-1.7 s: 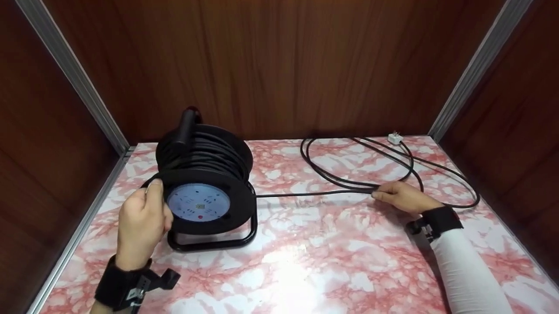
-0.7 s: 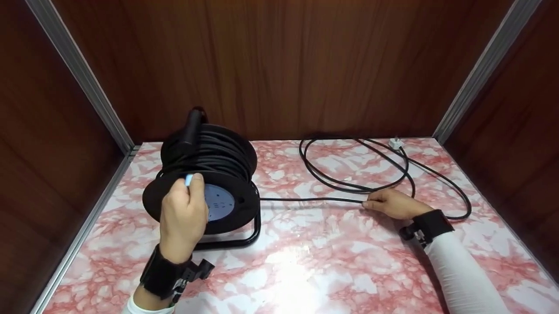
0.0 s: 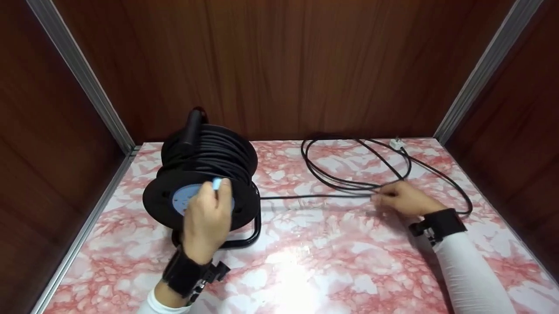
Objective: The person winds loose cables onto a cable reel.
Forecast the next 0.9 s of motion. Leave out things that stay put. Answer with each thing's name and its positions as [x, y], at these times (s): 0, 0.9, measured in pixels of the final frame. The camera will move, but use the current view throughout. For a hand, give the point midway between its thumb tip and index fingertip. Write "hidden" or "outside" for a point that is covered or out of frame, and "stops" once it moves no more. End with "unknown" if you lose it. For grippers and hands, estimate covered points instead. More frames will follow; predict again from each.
left hand: [226, 188] [252, 224]

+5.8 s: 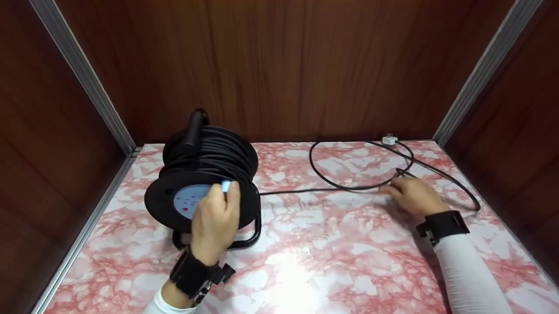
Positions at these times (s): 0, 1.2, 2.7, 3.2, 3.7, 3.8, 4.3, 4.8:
left hand: [235, 191] [257, 221] [227, 236] [209, 237] [189, 233] [184, 232] [169, 221] [165, 199]
right hand: [387, 189] [382, 186] [388, 190] [390, 194] [392, 187] [390, 191] [391, 191] [401, 187]

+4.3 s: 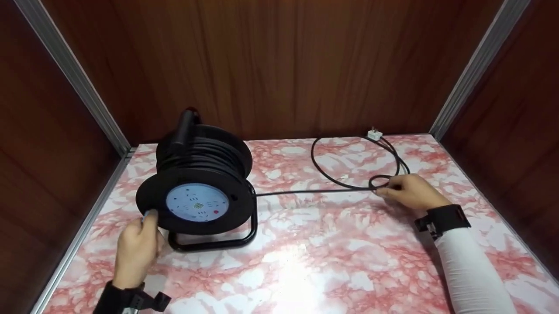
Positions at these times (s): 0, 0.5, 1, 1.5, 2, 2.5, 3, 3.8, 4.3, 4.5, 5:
left hand: [162, 221] [158, 198] [170, 192] [200, 183] [225, 190] [250, 207] [242, 227] [232, 232] [208, 235] [198, 235] [195, 236]
right hand: [387, 186] [397, 181] [402, 167] [387, 177] [381, 187] [375, 191] [378, 191] [381, 191] [386, 191] [384, 192] [394, 176]

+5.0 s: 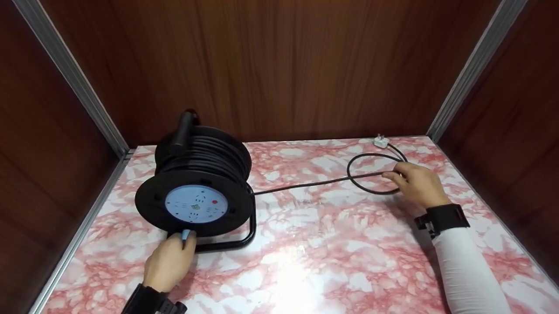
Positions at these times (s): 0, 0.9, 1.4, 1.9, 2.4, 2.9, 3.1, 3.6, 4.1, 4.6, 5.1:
black power cable with white plug: [362, 175] [360, 182] [356, 185] [352, 183] [349, 179] [351, 177] [350, 179] [354, 180] [353, 180] [347, 180] [349, 177]
left hand: [194, 238] [157, 222] [154, 201] [165, 189] [178, 186] [199, 187] [204, 187] [230, 194] [246, 221] [229, 236] [212, 239]
right hand: [393, 177] [386, 184] [384, 186] [381, 186] [383, 181] [382, 181] [381, 183] [385, 180] [385, 181] [388, 179] [401, 172]

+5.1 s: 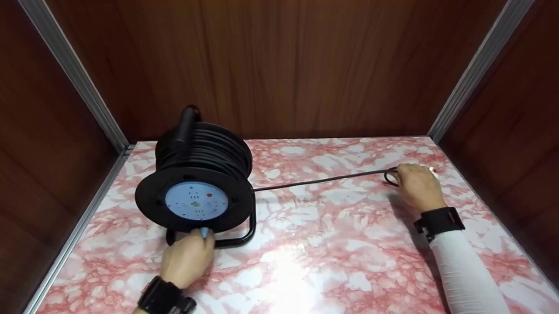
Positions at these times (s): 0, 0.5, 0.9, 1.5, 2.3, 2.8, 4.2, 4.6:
black power cable with white plug: [349, 176] [345, 176] [343, 178] [339, 187] [326, 195] [315, 195] [280, 202] [271, 203]
left hand: [211, 236] [191, 234] [180, 230] [156, 209] [166, 186] [201, 181] [248, 222] [237, 231]
right hand: [402, 171] [400, 172] [400, 176] [387, 187] [385, 189] [369, 196] [297, 206] [284, 205]

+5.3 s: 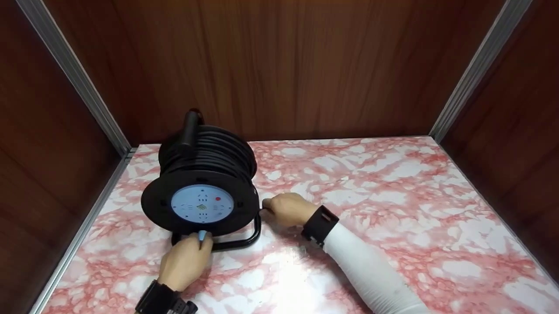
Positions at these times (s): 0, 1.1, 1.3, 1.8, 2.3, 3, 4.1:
black power cable with white plug: [261, 210] [259, 212] hidden hidden hidden [150, 176] [175, 134]
left hand: [212, 238] [197, 237] [198, 237] [175, 230] [168, 199] [220, 186] [257, 214]
right hand: [272, 210] [263, 214] [262, 213] [258, 208] [260, 212] [261, 212] [266, 211]

